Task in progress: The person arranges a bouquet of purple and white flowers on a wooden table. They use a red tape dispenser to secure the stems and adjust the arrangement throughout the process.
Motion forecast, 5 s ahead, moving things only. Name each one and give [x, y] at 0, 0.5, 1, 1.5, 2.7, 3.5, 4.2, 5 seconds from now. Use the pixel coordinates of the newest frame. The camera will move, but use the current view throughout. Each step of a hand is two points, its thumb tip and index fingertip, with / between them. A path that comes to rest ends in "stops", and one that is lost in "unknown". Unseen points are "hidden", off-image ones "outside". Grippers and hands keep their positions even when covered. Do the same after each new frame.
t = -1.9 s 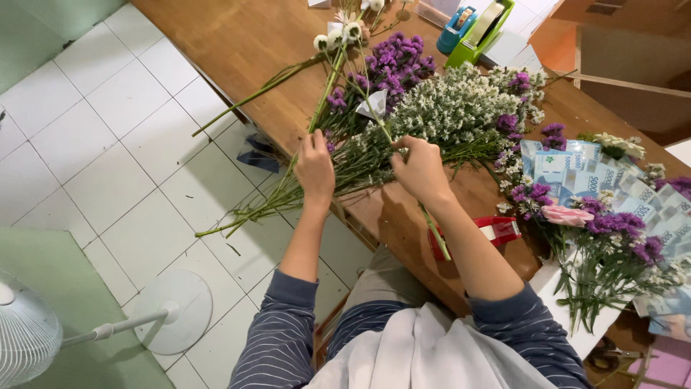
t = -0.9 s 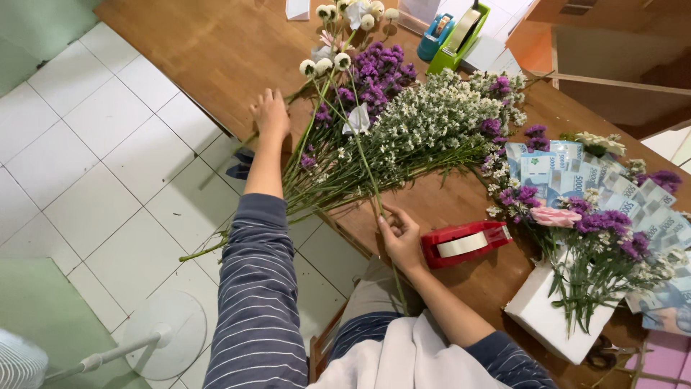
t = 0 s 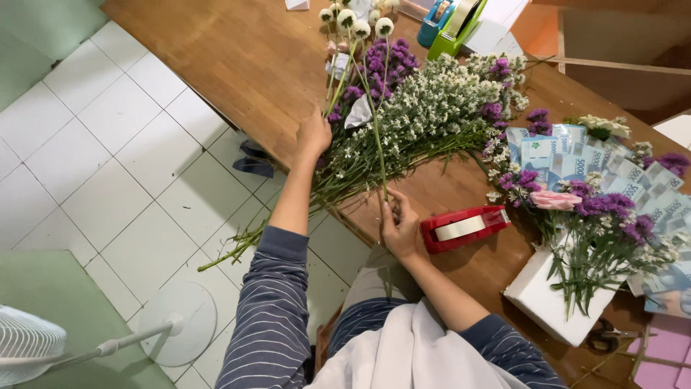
branching white pompom flower stem: [379, 146] [428, 148] [553, 202] [582, 247] [580, 242] [567, 236] [550, 232] [598, 248]
single white pompom flower sprig: hidden hidden hidden hidden hidden [668, 253] outside [647, 261]
left hand: [326, 125]/[318, 111] [407, 117]/[418, 105] [555, 194]/[553, 184] [586, 307]/[583, 296] [573, 290]/[576, 275] [568, 261]/[563, 262] [555, 254]/[556, 262] [592, 295]/[596, 296]
right hand: [389, 210]/[389, 196] [437, 215]/[438, 196] [582, 313]/[585, 302] [601, 304]/[603, 299] [607, 272]/[616, 266] [618, 280]/[614, 277] outside [633, 301]/[632, 295]

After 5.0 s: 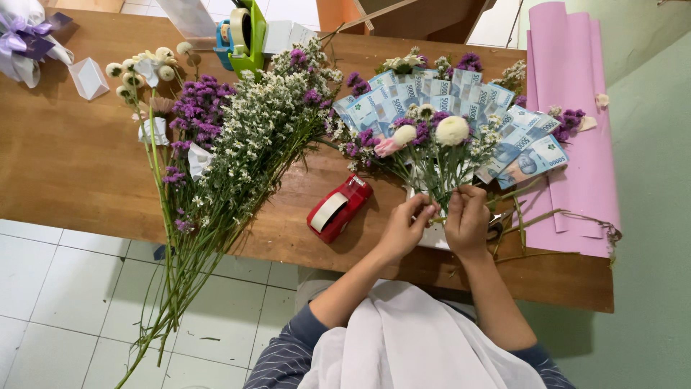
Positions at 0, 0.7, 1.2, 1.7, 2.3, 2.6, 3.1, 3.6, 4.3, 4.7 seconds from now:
branching white pompom flower stem: [419, 173] [403, 175] [401, 176] [386, 178] [392, 184] [391, 183] [377, 177] [373, 176] [385, 182] [385, 182]
single white pompom flower sprig: [452, 164] [496, 151] [455, 152] [484, 151] [464, 162] [448, 165] [424, 174] [444, 168] [484, 149] [495, 114]
left hand: [435, 213]/[438, 212] [424, 211]/[426, 211] [425, 214]/[422, 205] [405, 210]/[396, 207] [436, 215]/[434, 210] [430, 218]/[431, 215] [404, 194]/[402, 192] [346, 175]/[346, 173] [460, 212]/[451, 182] [461, 217]/[451, 186]
right hand: [459, 201]/[459, 196] [510, 191]/[507, 189] [464, 189]/[459, 190] [475, 189]/[476, 184] [444, 199]/[448, 195] [435, 198]/[438, 195] [427, 212]/[430, 208] [435, 207]/[438, 202] [470, 185]/[478, 175] [473, 152]/[479, 149]

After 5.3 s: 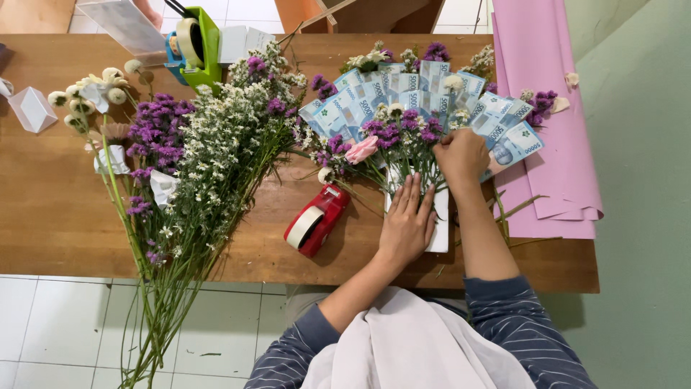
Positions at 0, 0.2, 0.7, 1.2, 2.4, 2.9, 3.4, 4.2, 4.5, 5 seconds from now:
right hand: [440, 153]/[443, 152] [440, 154]/[443, 151] [442, 146]/[445, 147] [440, 130]/[440, 134] [448, 146]/[454, 143] [440, 158]/[448, 153] [444, 162]/[451, 156] [446, 158]/[451, 148] [443, 160]/[448, 155] [444, 161]/[449, 157]

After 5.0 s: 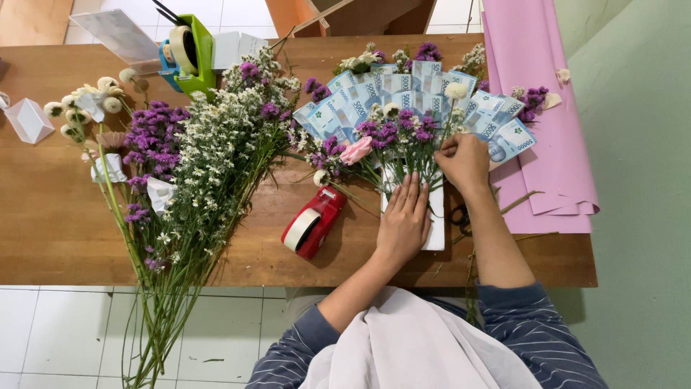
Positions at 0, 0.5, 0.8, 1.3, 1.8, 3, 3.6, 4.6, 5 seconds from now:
branching white pompom flower stem: [356, 192] [356, 192] [356, 192] [356, 192] [356, 192] [356, 192] [356, 192] [359, 173] [416, 153]
single white pompom flower sprig: [448, 117] [448, 120] [445, 120] [451, 122] [461, 124] [437, 144] stops
left hand: [430, 215]/[428, 189] [430, 216]/[429, 190] [430, 217]/[429, 192] [430, 217]/[429, 192] [429, 215]/[428, 190] [434, 215]/[433, 193] [427, 225]/[424, 204] [424, 225]/[422, 206] [414, 206]/[419, 188]
right hand: [439, 160]/[443, 155] [438, 162]/[443, 159] [440, 162]/[444, 157] [437, 164]/[442, 159] [439, 157]/[445, 153] [429, 169]/[432, 165] [408, 160]/[411, 156] [362, 189]/[382, 184] [434, 176]/[436, 174]

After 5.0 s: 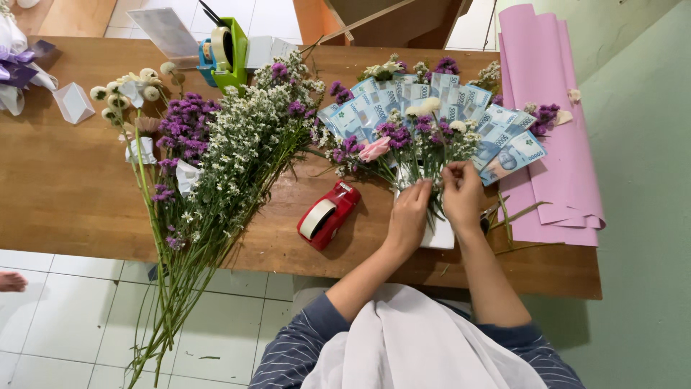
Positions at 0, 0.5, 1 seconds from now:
branching white pompom flower stem: [432, 151] [428, 155] [422, 162]
left hand: [426, 203]/[432, 186] [422, 186]/[426, 179] [428, 196]/[426, 179]
right hand: [447, 175]/[449, 173] [441, 180]/[442, 179] [433, 188]/[437, 189]

